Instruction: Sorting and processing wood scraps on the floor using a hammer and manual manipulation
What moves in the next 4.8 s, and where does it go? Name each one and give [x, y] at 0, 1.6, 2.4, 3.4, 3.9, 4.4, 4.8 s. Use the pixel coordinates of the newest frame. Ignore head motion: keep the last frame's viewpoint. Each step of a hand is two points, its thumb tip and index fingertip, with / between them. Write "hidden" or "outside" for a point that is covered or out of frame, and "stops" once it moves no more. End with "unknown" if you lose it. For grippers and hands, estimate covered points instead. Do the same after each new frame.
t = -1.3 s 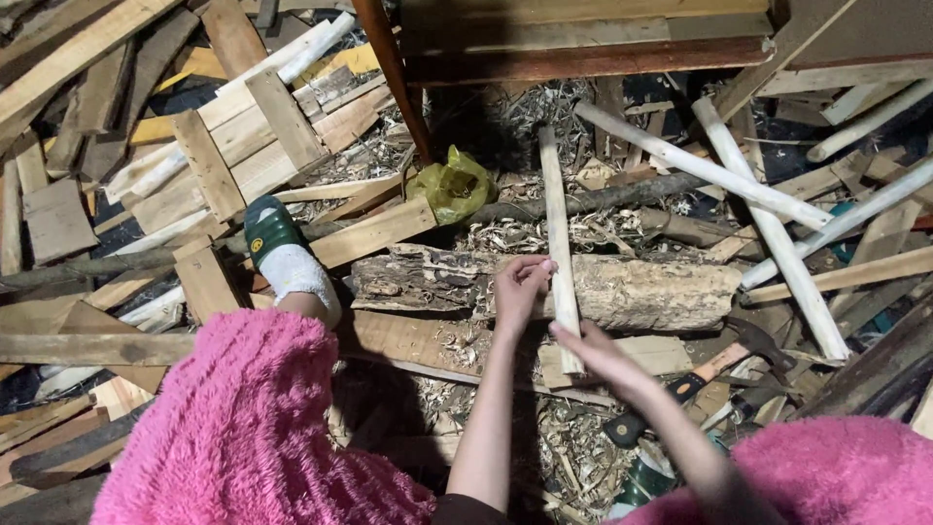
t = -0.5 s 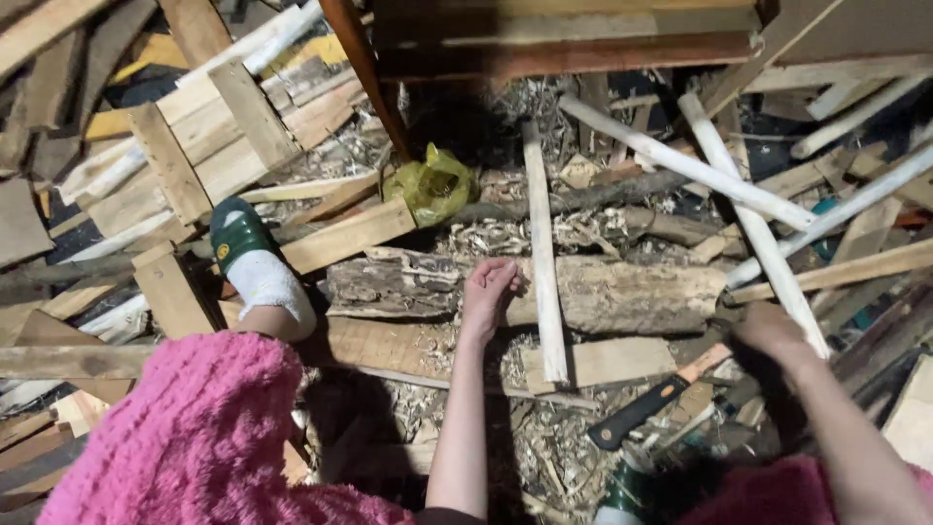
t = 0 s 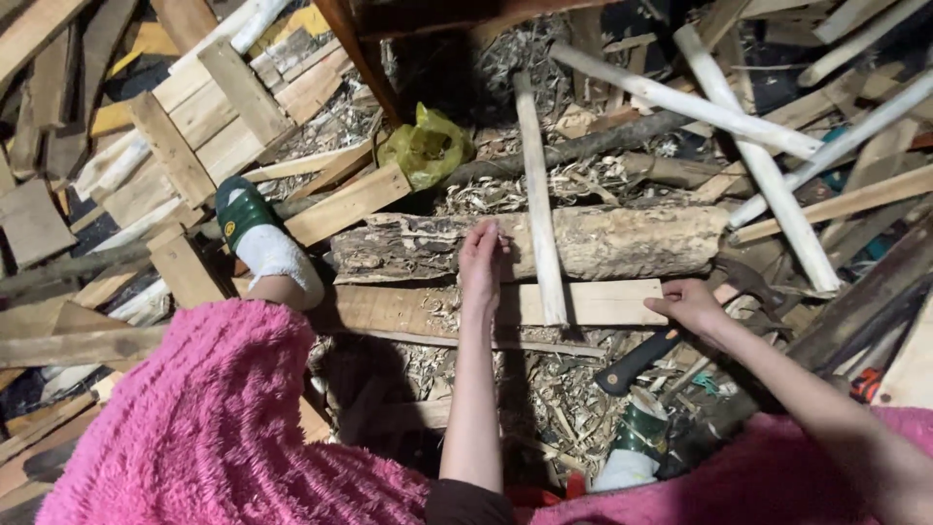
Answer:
peeled white wooden stick: [538, 200] [537, 271] [537, 218] stops
thin pale wooden slat: [586, 303] [641, 304] [531, 414] stops
loose four-slat panel with orange batten: hidden outside outside outside outside [881, 202] [723, 359]
left hand: [495, 225]/[497, 221] [512, 212]/[526, 249] [574, 303]/[563, 309] [538, 251]/[549, 257] [542, 238]/[550, 246] [576, 224]/[616, 233] [554, 245]/[573, 223]
right hand: [649, 306]/[652, 298] [705, 264]/[705, 263] unknown

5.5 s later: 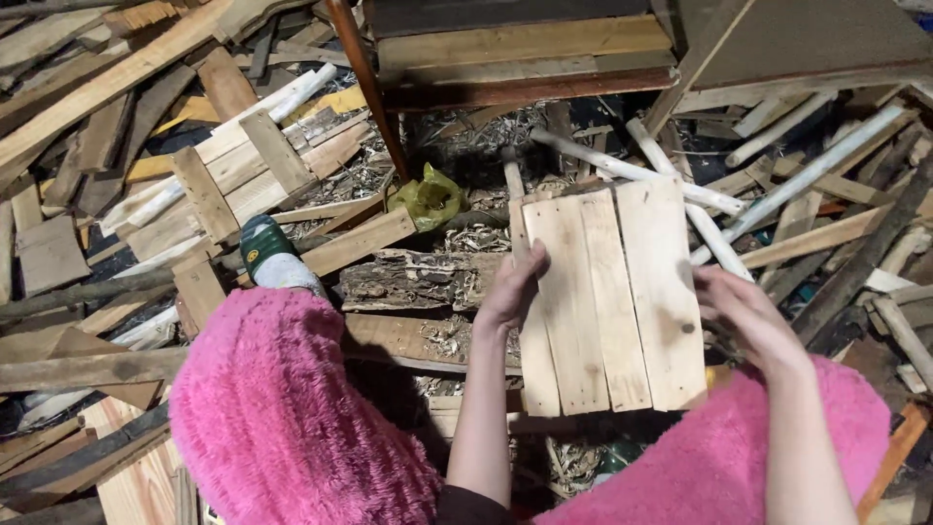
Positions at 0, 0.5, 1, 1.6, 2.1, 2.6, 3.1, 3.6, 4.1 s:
peeled white wooden stick: [513, 178] [513, 178] [513, 178] [513, 178] [513, 178] [513, 178] [513, 178] [513, 178] [528, 241]
loose four-slat panel with orange batten: [612, 299] [598, 297] [603, 289] [602, 284] [605, 279] [619, 274] [725, 218] [703, 257] [672, 255]
left hand: [542, 246]/[526, 266] [546, 247]/[542, 262] [527, 253]/[529, 255] [548, 242]/[533, 259] [511, 230]/[508, 262] [552, 256]/[540, 278] [450, 240]/[468, 243] [522, 274]/[527, 295] [538, 274]/[547, 293]
right hand: [710, 289]/[687, 269] [646, 302]/[644, 287] [636, 311]/[642, 279] [645, 300]/[648, 275] [645, 297]/[649, 274] [657, 297]/[662, 254] [779, 253]/[775, 247] [726, 267]/[722, 265] [692, 262]/[685, 268]

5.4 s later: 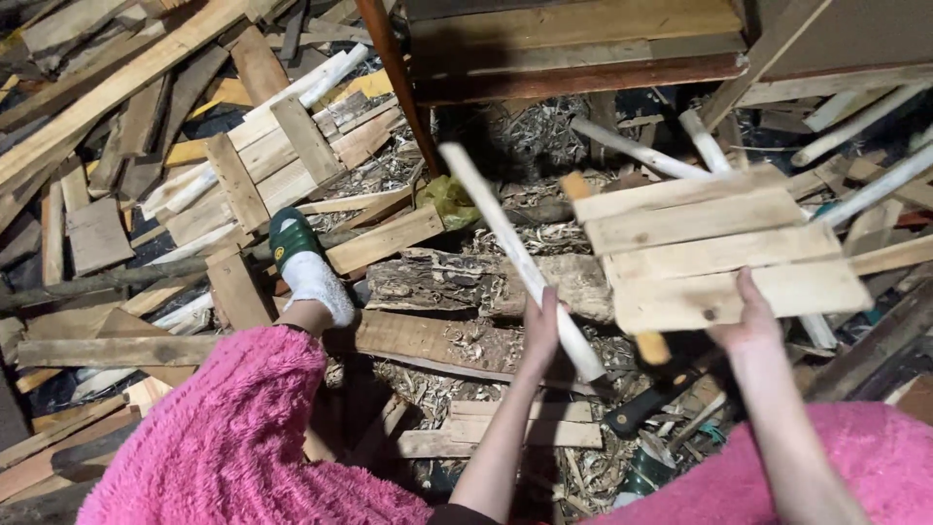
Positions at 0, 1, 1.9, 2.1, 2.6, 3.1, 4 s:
peeled white wooden stick: [522, 262] [541, 286] [528, 289] [517, 287] [525, 288] [547, 288] [549, 295]
loose four-slat panel with orange batten: [717, 251] [667, 289] [670, 294] [666, 298] [667, 299] [673, 298] [884, 297]
left hand: [551, 287]/[551, 275] [547, 288]/[560, 303] [520, 288]/[540, 296] [522, 283]/[535, 304] [534, 283]/[543, 308] [555, 294]/[544, 310] [517, 269]/[511, 266]
right hand: [752, 268]/[739, 271] [590, 334]/[590, 319] [625, 342]/[612, 281] [639, 346]/[608, 298] [647, 353]/[632, 299] [628, 346]/[637, 289] outside

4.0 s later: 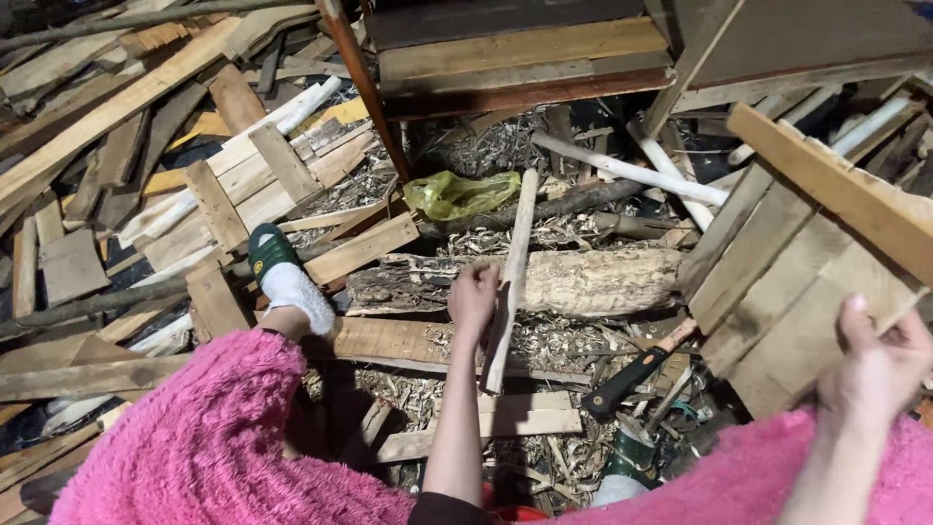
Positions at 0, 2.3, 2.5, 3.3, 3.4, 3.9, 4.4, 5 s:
loose four-slat panel with orange batten: [816, 270] hidden hidden [836, 358] stops
square nailed slat panel: [245, 190] [245, 190] [245, 190] [245, 190] [245, 190] [245, 190] [257, 171] [222, 167]
left hand: [492, 268]/[487, 267] [529, 262]/[523, 234] [556, 262]/[559, 230] [577, 315]/[526, 223] [543, 307]/[510, 216] [345, 234]/[321, 226] [322, 208]/[331, 192] [268, 166]/[262, 158]

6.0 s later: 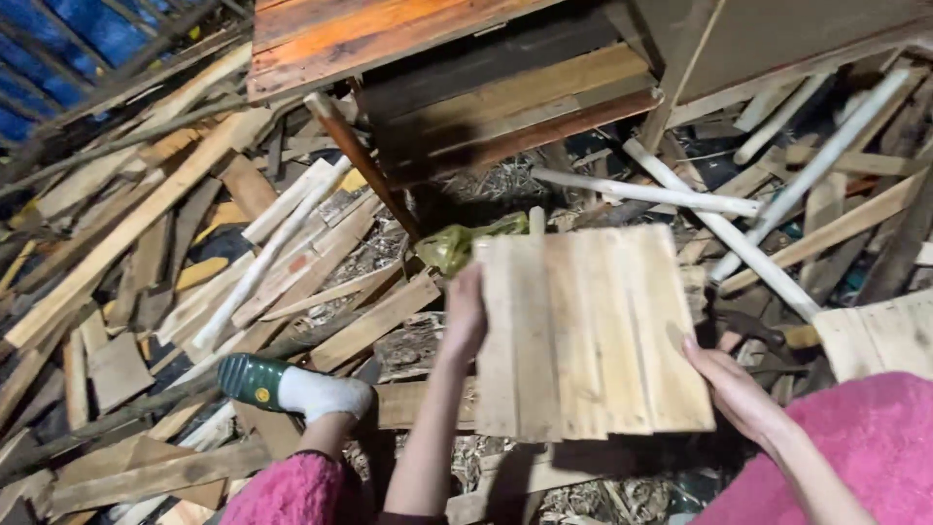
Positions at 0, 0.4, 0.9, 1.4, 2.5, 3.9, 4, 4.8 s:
peeled white wooden stick: [536, 222] [536, 222] [534, 318] [541, 311] [535, 317] stops
square nailed slat panel: [586, 332] [712, 323] [730, 260] [723, 221] [709, 239] stops
short narrow wooden plank: [446, 496] [446, 496] [446, 496] [446, 496] [458, 495] [481, 445] [481, 435] [524, 339]
left hand: [475, 262]/[497, 270] [501, 292]/[503, 298] [538, 324]/[546, 327] [546, 329]/[553, 346] [465, 488]/[463, 455] [464, 387]/[496, 420] [457, 378]/[503, 394] [534, 338]/[530, 325]
right hand: [691, 348]/[663, 359] [813, 328]/[797, 336] [802, 274]/[790, 269] [750, 271]/[739, 287] [665, 348]/[671, 343] [667, 345]/[666, 337] [671, 344]/[667, 339] [598, 303]/[587, 314]

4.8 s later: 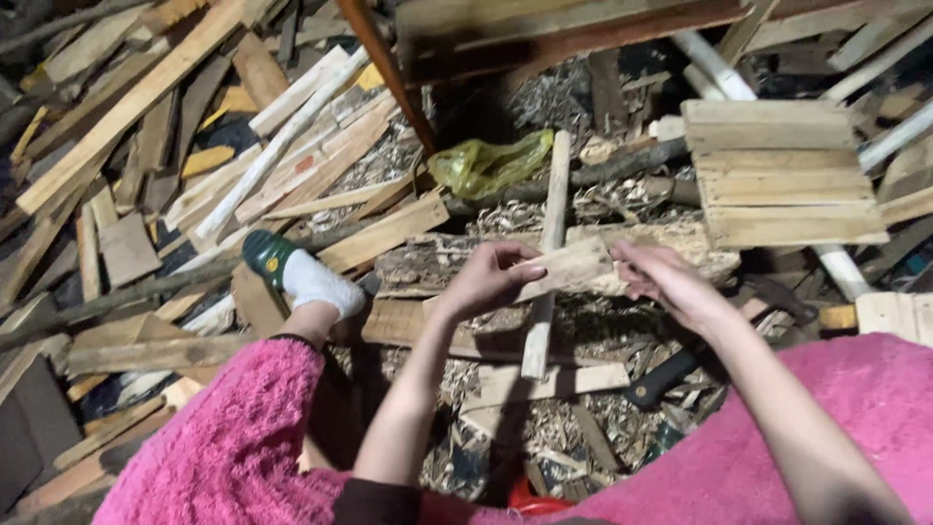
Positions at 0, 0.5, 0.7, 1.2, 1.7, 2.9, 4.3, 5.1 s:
short narrow wooden plank: [532, 277] [583, 240] [607, 233] [769, 269] [779, 281] [765, 286] [765, 286] hidden
long brown wooden board: [258, 303] [258, 303] [258, 303] [258, 303] [258, 303] [258, 303] [258, 303] [285, 346]
left hand: [545, 277]/[543, 263] [503, 234]/[508, 224] [435, 268]/[440, 273] [519, 375]/[514, 365] [502, 401]/[492, 390] [458, 295]/[461, 287] [215, 413]/[210, 403] [343, 404]/[304, 403]
right hand: [622, 245]/[608, 256] [651, 217]/[653, 226] [697, 207]/[698, 222] [827, 237]/[818, 242] [836, 226]/[857, 222] [712, 262]/[698, 233] [623, 250]/[621, 246] [602, 252]/[600, 247]

